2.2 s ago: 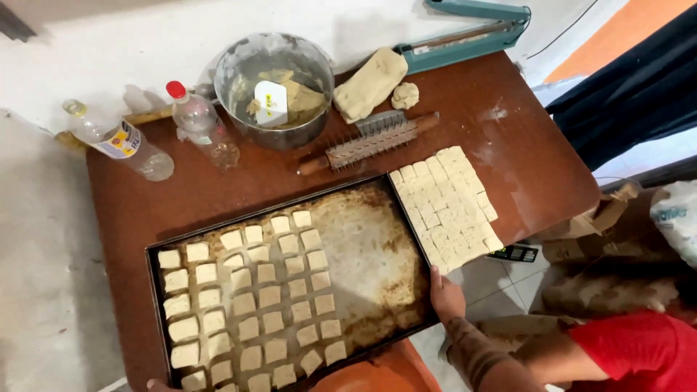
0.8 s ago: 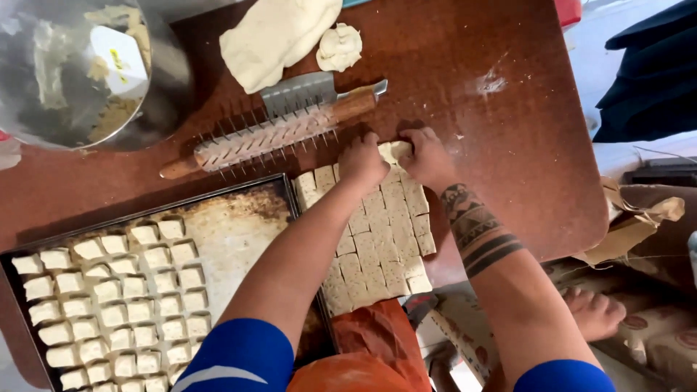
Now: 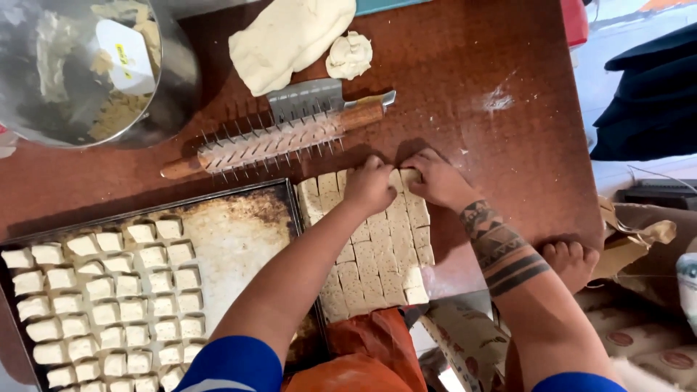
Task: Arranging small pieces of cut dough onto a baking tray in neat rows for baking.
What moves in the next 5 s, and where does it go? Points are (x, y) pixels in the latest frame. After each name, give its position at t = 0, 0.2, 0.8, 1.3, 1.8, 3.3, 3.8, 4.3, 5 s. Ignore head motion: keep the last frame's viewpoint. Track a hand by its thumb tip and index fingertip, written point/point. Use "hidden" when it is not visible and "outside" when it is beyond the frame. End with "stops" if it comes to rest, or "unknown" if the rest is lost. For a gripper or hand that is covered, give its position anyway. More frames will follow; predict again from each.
square dough piece: (389, 174) (375, 182) (332, 206) (202, 371) (211, 381) (193, 387) stops
square dough piece: (409, 174) (409, 181) (422, 187) (239, 359) (224, 384) stops
square dough piece: (394, 183) (396, 182) (341, 207) (231, 358) hidden (225, 347) stops
square dough piece: (410, 186) (412, 187) (432, 187) (274, 343) hidden (248, 342) stops
square dough piece: hidden hidden (392, 209) (392, 209) (392, 209) (398, 207) (389, 194) (231, 310) (225, 317)
square dough piece: hidden hidden (409, 205) (409, 205) (409, 205) (416, 205) (419, 196) (293, 300) (244, 319)
left hand: (395, 190)/(392, 173) (399, 193)/(391, 177) (344, 220)/(337, 193) (229, 359)/(233, 332) (243, 364)/(241, 352) (398, 221)/(401, 194) (394, 204)/(389, 191) (232, 308)/(236, 290) (235, 315)/(236, 295)
right hand: (410, 186)/(404, 166) (408, 194)/(412, 175) (428, 188)/(439, 175) (275, 347)/(275, 319) (264, 367)/(262, 351) (420, 203)/(416, 185) (418, 205)/(424, 193) (303, 302)/(304, 282) (274, 303)/(273, 285)

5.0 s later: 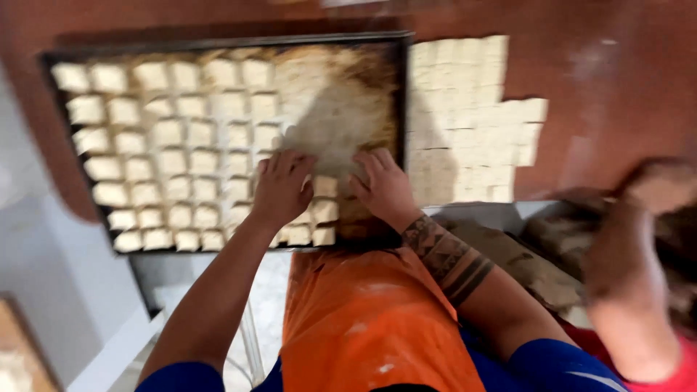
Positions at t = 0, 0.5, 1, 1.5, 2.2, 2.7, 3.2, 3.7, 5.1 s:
square dough piece: (512, 110) (517, 109) (522, 108) (308, 153) (306, 157) stops
square dough piece: (535, 110) (530, 114) (566, 109) (353, 162) (331, 162) stops
square dough piece: (507, 133) (507, 133) (507, 133) (507, 133) (507, 133) (507, 136) (506, 139) (379, 120) (304, 134)
square dough piece: (529, 133) (529, 133) (529, 133) (529, 133) (529, 133) (520, 140) (537, 141) (500, 123) (333, 135)
left hand: (313, 182)/(319, 161) (500, 128)/(516, 92) (511, 116)/(508, 104) (304, 158)/(306, 141) (320, 157)/(323, 132) (492, 143)/(508, 116) (499, 148)/(499, 136) (382, 134)/(376, 113) (450, 148)/(459, 133)
right hand: (359, 176)/(362, 156) (525, 119)/(531, 97) (548, 113)/(562, 112) (356, 162)/(355, 145) (378, 151)/(385, 131) (514, 151)/(521, 128) (521, 147)/(539, 140) (487, 128)/(506, 122) (533, 153)/(542, 143)

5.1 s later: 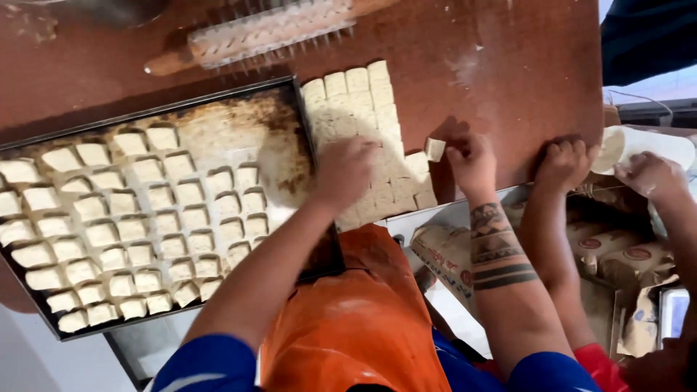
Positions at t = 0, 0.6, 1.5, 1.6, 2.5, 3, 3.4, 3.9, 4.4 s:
square dough piece: (417, 163) (414, 168) (400, 150) (357, 182) (306, 261) (304, 261) (301, 261) stops
square dough piece: (436, 149) (430, 155) (452, 197) (418, 204) (323, 255) stops
square dough piece: hidden hidden (424, 178) (424, 178) (424, 178) (424, 178) (400, 177) (368, 175) (258, 226)
square dough piece: (426, 198) (426, 198) (426, 198) (426, 198) (426, 198) (429, 196) (427, 196) (435, 198) (462, 184)
left hand: (372, 161)/(376, 145) (409, 170)/(408, 159) (403, 166)/(398, 144) (359, 195)/(358, 172) (306, 263)/(304, 247) (415, 192)/(426, 172) (416, 190)/(418, 177) (370, 189)/(365, 170) (266, 232)/(256, 217)
right hand: (451, 149)/(457, 138) (428, 166)/(435, 149) (444, 199)/(456, 197) (418, 211)/(425, 200) (330, 253)/(326, 237) (433, 199)/(444, 189) (416, 206)/(430, 195) (429, 199)/(442, 198) (461, 183)/(474, 177)

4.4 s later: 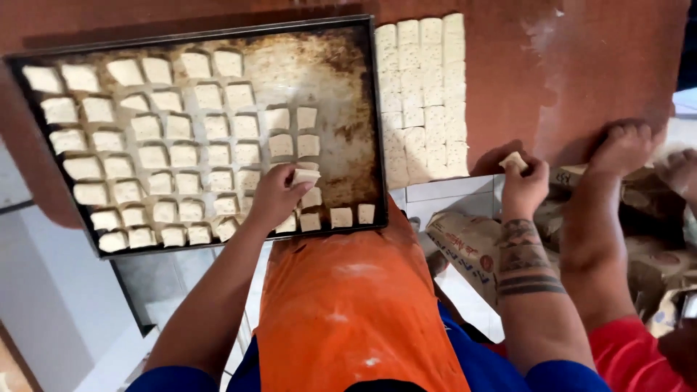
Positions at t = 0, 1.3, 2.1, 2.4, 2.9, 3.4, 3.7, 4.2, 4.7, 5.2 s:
square dough piece: (306, 175) (340, 188) stops
square dough piece: (513, 162) (366, 187) stops
square dough piece: (431, 30) (431, 30) (432, 40) (347, 146) (346, 165) (343, 164) stops
square dough piece: (454, 27) (454, 27) (474, 28) (387, 137) (363, 162) stops
square dough piece: (432, 56) (432, 56) (432, 56) (432, 56) (432, 56) (432, 56) (414, 59) (379, 66) (343, 141) hidden
square dough piece: (454, 53) (454, 53) (454, 53) (454, 53) (454, 53) (454, 53) (448, 57) (486, 61) (363, 137) hidden
left hand: (313, 183)/(303, 168) (408, 91)/(413, 50) (438, 45)/(432, 38) (348, 150)/(351, 138) (346, 163)/(340, 157) (422, 81)/(430, 48) (422, 73)/(425, 49) (379, 73)/(379, 62) (340, 144)/(338, 132) (370, 113)/(374, 88)
right hand: (508, 163)/(522, 159) (453, 99)/(462, 90) (464, 39)/(477, 32) (389, 144)/(392, 124) (367, 166)/(366, 151) (457, 69)/(463, 53) (451, 68)/(451, 53) (476, 66)/(492, 71) (369, 140)/(366, 126) (411, 109)/(414, 91)

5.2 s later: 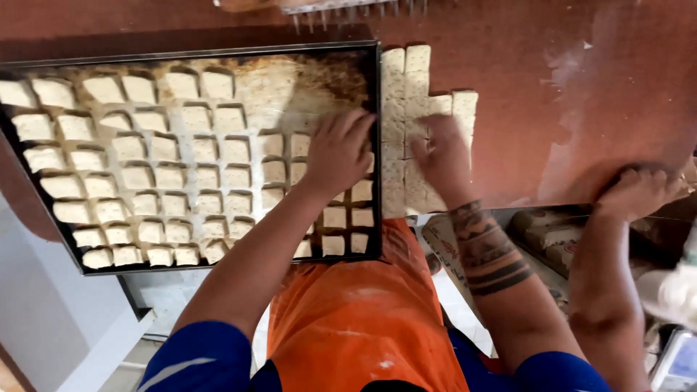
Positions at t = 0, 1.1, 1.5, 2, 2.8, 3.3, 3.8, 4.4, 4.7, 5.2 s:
square dough piece: (440, 105) (336, 113) (336, 132) (330, 132) stops
square dough piece: (465, 103) (397, 128) (360, 136) hidden hidden hidden hidden (361, 135) stops
square dough piece: (438, 129) (438, 129) (438, 129) (438, 129) (410, 93) (273, 121) (270, 120) stops
square dough piece: (460, 126) (460, 126) (460, 126) (458, 126) (481, 111) (297, 119) stops
square dough piece: hidden hidden (436, 148) (436, 148) (436, 148) (436, 148) (436, 148) (433, 131) (432, 122) (262, 93)
square dough piece: hidden hidden (457, 146) (457, 146) (457, 146) (457, 146) (457, 146) (455, 153) (486, 122) (288, 94)
left hand: (369, 142)/(375, 118) (336, 120)/(343, 97) (337, 130)/(336, 120) (388, 130)/(394, 105) (408, 110)/(408, 90) (274, 124)/(272, 113) (311, 121)/(309, 94) (434, 157)/(433, 147) (425, 129)/(422, 116) (248, 92)/(262, 83)
right hand: (413, 138)/(419, 119) (400, 137)/(409, 116) (365, 135)/(370, 125) (450, 125)/(454, 107) (469, 116)/(488, 113) (307, 120)/(304, 106) (353, 109)/(360, 92) (450, 161)/(455, 143) (476, 128)/(495, 125) (299, 94)/(294, 80)

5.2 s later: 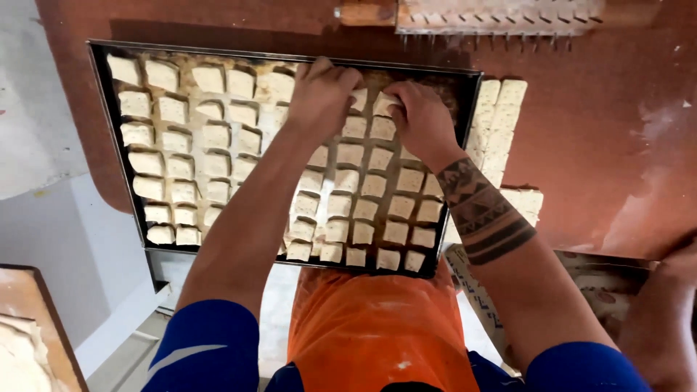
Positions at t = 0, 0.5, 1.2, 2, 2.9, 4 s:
square dough piece: (509, 198) (509, 198) (466, 163) (413, 120) stops
square dough piece: (530, 200) (530, 200) (514, 200) (466, 131) hidden (442, 122)
square dough piece: (490, 91) (490, 91) (490, 91) (490, 91) hidden (420, 90)
square dough piece: (513, 91) (513, 91) (513, 91) (513, 91) (511, 88) (449, 90)
left hand: (337, 95)/(354, 88) (349, 100)/(362, 69) (494, 197)/(494, 191) (410, 121)/(414, 101) (491, 90)/(496, 82) (411, 91)/(423, 85)
right hand: (391, 105)/(388, 91) (435, 101)/(444, 85) (503, 209)/(514, 192) (460, 132)/(471, 109) (510, 102)/(518, 69) (451, 95)/(453, 81)

